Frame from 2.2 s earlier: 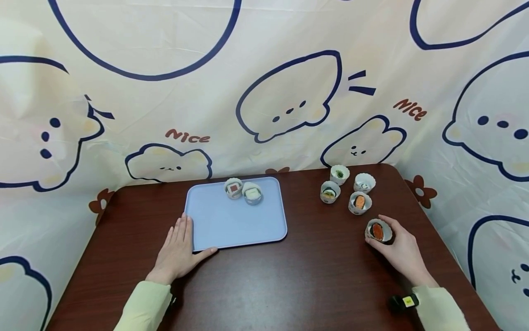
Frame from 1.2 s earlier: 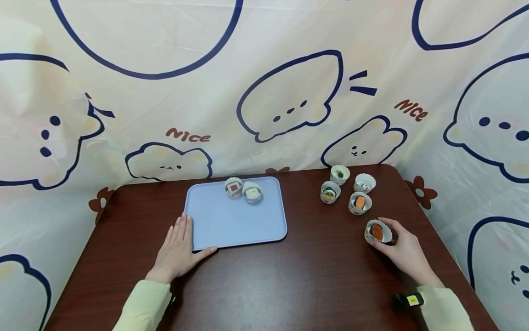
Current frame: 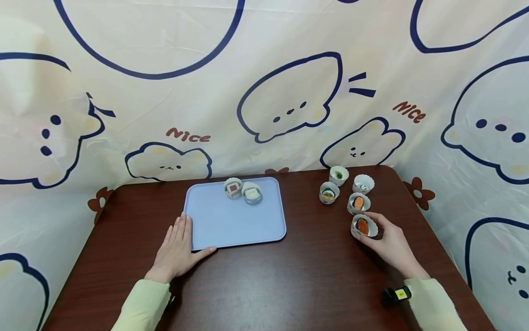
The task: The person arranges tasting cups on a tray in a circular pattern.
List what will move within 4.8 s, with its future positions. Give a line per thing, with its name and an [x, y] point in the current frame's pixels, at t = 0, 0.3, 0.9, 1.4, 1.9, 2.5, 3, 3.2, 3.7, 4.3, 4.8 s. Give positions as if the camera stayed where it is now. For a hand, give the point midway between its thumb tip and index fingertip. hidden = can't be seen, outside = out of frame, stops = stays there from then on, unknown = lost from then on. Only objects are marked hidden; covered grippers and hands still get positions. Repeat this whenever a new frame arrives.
paper cup with dark red sushi: [364, 227] [360, 227] [347, 226] [338, 227] [328, 227] [319, 225] [310, 223] [306, 223] [302, 220] [294, 214] [286, 212]
right hand: [356, 224] [351, 224] [339, 223] [329, 225] [319, 225] [310, 222] [301, 221] [298, 220] [293, 218] [285, 212] [276, 211]

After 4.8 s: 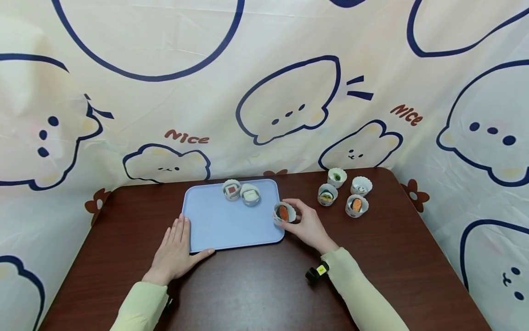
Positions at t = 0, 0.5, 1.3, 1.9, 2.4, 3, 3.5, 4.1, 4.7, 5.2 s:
paper cup with dark red sushi: [284, 213] [277, 212] [266, 210] [264, 210] [263, 210] [259, 211] stops
right hand: [275, 212] [267, 210] [257, 209] unknown

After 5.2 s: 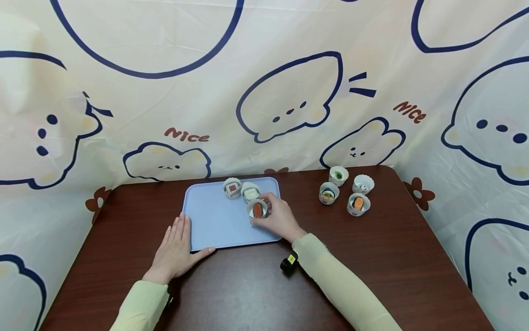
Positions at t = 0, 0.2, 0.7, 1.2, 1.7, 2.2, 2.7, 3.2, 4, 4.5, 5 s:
right hand: [250, 209] [250, 209] [251, 208] [255, 208] [268, 205] [282, 199] [298, 196] [317, 194] [343, 193] [354, 195] [357, 201]

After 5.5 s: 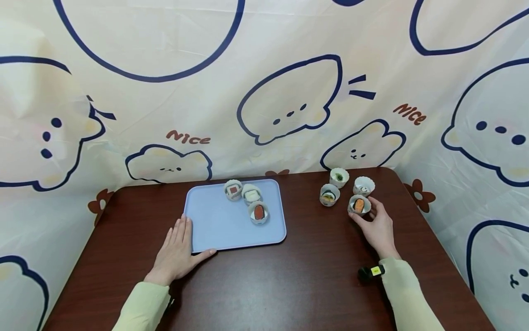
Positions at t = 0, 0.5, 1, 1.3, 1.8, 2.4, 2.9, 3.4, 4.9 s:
paper cup with orange sushi: [359, 206] [359, 205] [359, 205] [358, 206] [356, 206] [350, 208] [342, 209] [330, 212] [285, 226]

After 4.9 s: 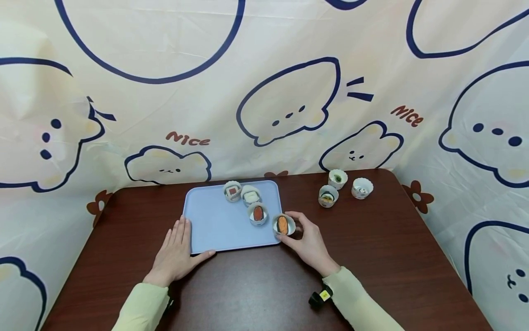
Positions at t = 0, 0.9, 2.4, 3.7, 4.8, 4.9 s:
paper cup with orange sushi: [283, 226] [256, 232] [239, 231] stops
right hand: [276, 225] [249, 232] [236, 231] [236, 228] [258, 211] [262, 209]

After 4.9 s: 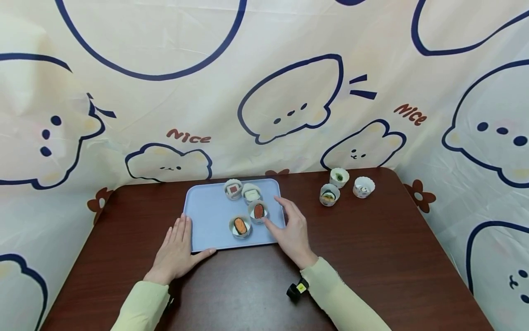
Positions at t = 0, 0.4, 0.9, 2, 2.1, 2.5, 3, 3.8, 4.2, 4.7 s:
right hand: [263, 208] [278, 203] [295, 199] [326, 197] [327, 197] [327, 195] [325, 192] stops

